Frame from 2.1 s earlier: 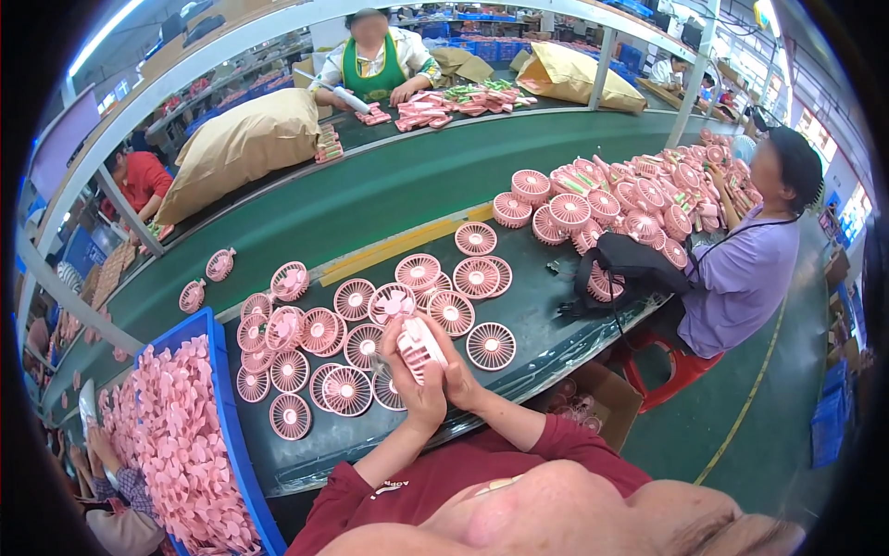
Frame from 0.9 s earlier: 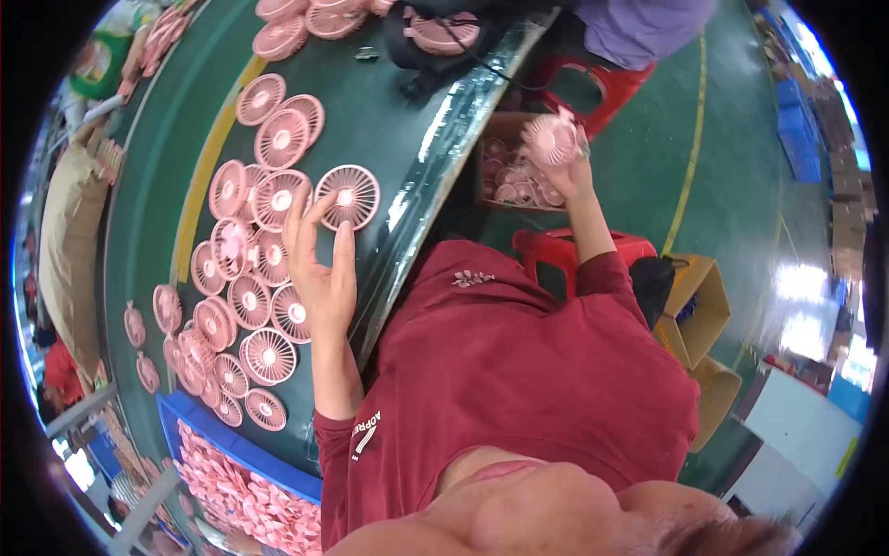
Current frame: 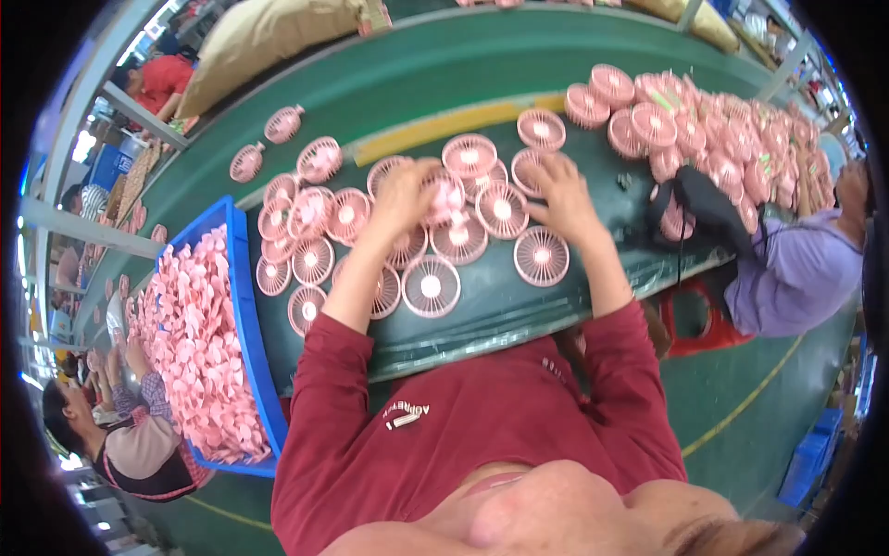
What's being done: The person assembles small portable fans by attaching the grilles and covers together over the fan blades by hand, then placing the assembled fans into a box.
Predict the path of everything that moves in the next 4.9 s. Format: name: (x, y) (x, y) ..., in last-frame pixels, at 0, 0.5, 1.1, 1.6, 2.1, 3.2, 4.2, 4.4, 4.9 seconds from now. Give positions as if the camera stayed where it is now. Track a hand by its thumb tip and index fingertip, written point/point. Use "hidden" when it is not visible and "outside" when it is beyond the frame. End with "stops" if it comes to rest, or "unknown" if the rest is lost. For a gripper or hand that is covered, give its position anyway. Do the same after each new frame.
pink fan housing with blades: (440, 196) (401, 187) (460, 239) (457, 238) (486, 226) hidden hidden hidden hidden
pink round fan grille: (533, 171) (531, 177) (472, 236) (466, 232) (497, 224) hidden hidden hidden hidden
pink fan housing with blades: (283, 124) (283, 124) (283, 124) (283, 124) (283, 124) (360, 92) (413, 136) (427, 186) (437, 228)
pink round fan grille: (469, 156) (469, 156) (469, 156) (469, 156) (469, 156) (469, 156) (488, 131) (473, 163) (471, 212)
left hand: (433, 187)/(433, 170) (381, 198)/(367, 165) (450, 215)/(467, 200) (470, 251)/(455, 217) (514, 258)/(490, 215) (354, 87)/(344, 75) (407, 107)/(420, 104) (419, 142)/(441, 133) (440, 201)/(446, 183)
right hand: (530, 204)/(528, 167) (531, 187)/(529, 166) (472, 245)/(471, 196) (483, 275)/(465, 200) (544, 231)/(510, 216) (640, 302)/(626, 291) (486, 138)/(480, 129) (475, 162)/(480, 130) (459, 236)/(465, 178)

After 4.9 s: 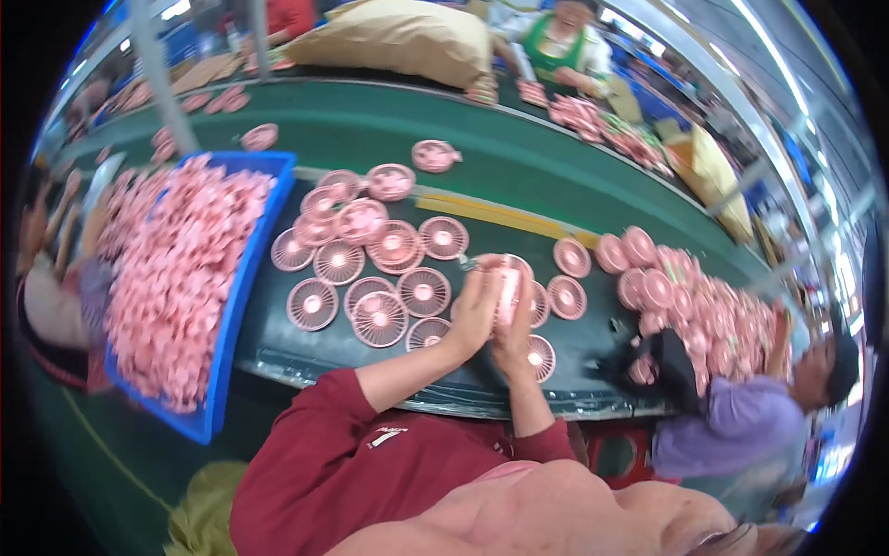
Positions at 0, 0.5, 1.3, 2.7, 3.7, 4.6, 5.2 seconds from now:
pink fan housing with blades: (497, 293) (576, 331) hidden hidden hidden hidden hidden
pink round fan grille: (511, 295) (580, 335) hidden hidden hidden hidden hidden
pink fan housing with blades: (435, 156) (435, 156) (473, 170) (470, 271) (473, 286) (569, 484) hidden
pink round fan grille: (572, 257) (572, 257) (572, 257) (473, 280) (461, 284) (565, 488) hidden
left hand: (495, 274)/(502, 263) (548, 304)/(552, 279) (452, 159)/(449, 156) (444, 245)/(473, 248) (450, 275)/(460, 262) (500, 325)/(508, 321) (453, 230)/(460, 217)
right hand: (499, 308)/(515, 266) (591, 333)/(588, 310) (596, 456)/(589, 444) (482, 277)/(487, 251) (453, 304)/(479, 264) (571, 501)/(560, 492) (609, 413)/(604, 393)

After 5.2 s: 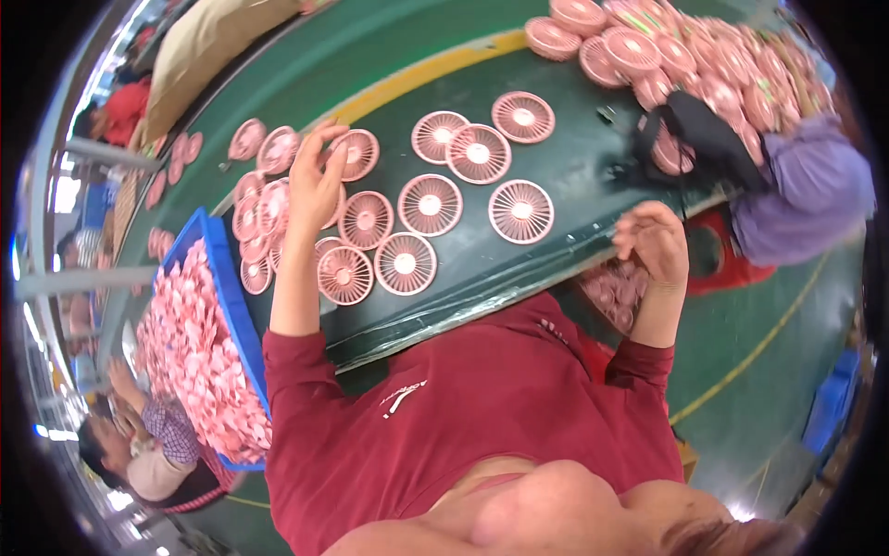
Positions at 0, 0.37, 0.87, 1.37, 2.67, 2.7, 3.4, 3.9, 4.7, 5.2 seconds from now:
pink fan housing with blades: (278, 149) (287, 145) (282, 126) (438, 137) (436, 164) (435, 165) (680, 252) hidden hidden hidden
pink round fan grille: (522, 117) (523, 116) (544, 107) (467, 137) (454, 161) (452, 162) (684, 249) hidden hidden hidden
pink fan housing with blades: (247, 139) (247, 139) (247, 139) (247, 139) (247, 139) (247, 139) (247, 139) (342, 68) (333, 100) (447, 125)
pink round fan grille: (478, 153) (478, 153) (478, 153) (478, 153) (478, 153) (478, 153) (478, 153) (478, 153) (474, 153) (503, 89)
left hand: (343, 145)/(343, 128) (267, 121)/(263, 114) (255, 130)/(251, 129) (390, 116)/(436, 105) (432, 164)/(433, 124) (431, 170)/(427, 128) (484, 166)/(480, 135) (339, 75)/(331, 90) (303, 90)/(318, 76) (407, 96)/(440, 86)
right hand: (651, 232)/(632, 209) (533, 153)/(521, 110) (540, 114)/(539, 108) (476, 138)/(483, 91) (469, 190)/(453, 111) (469, 188)/(449, 113) (717, 257)/(686, 207) (677, 294)/(670, 291) (448, 175)/(440, 128) (526, 62)/(507, 48)

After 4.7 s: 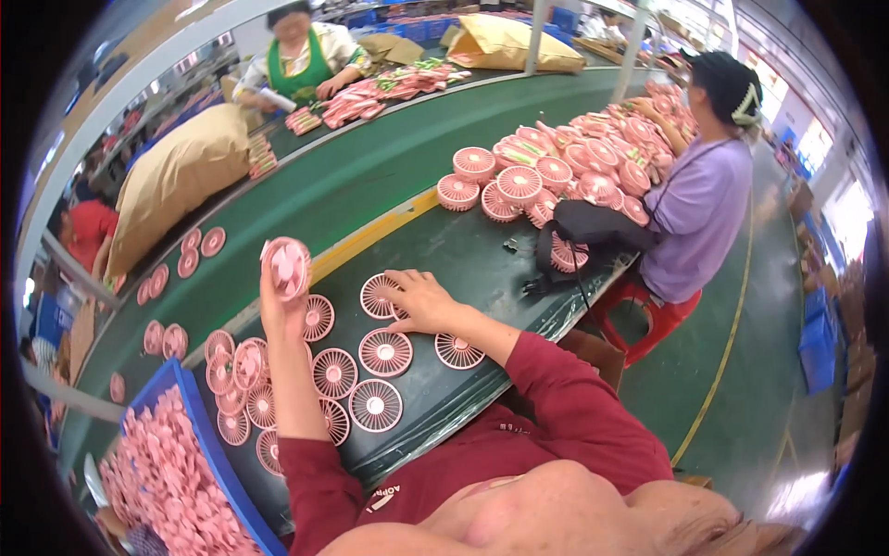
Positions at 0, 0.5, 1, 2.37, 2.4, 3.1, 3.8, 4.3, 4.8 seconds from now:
pink fan housing with blades: (286, 268) (388, 291) (371, 299) (595, 342) (590, 336) hidden hidden hidden hidden
pink round fan grille: (410, 306) (426, 248) (381, 282) (596, 343) (592, 337) hidden hidden hidden hidden
pink fan housing with blades: (174, 342) (174, 342) (174, 342) (174, 342) (174, 342) (174, 342) (174, 342) (232, 285) (237, 283)
left hand: (264, 258)/(274, 246) (353, 264)/(377, 253) (341, 265)/(371, 260) (455, 324)/(454, 308) (452, 322)/(451, 306) (436, 334)/(436, 318) (364, 299)/(361, 285) (243, 287)/(240, 281) (239, 267)/(235, 264)
right hand: (392, 329)/(379, 289) (440, 223)/(425, 213) (379, 312)/(373, 257) (614, 357)/(602, 356) (611, 360)/(602, 359) (572, 350)/(598, 340) (503, 329)/(481, 310) (398, 320)/(376, 285) (392, 313)/(370, 274)

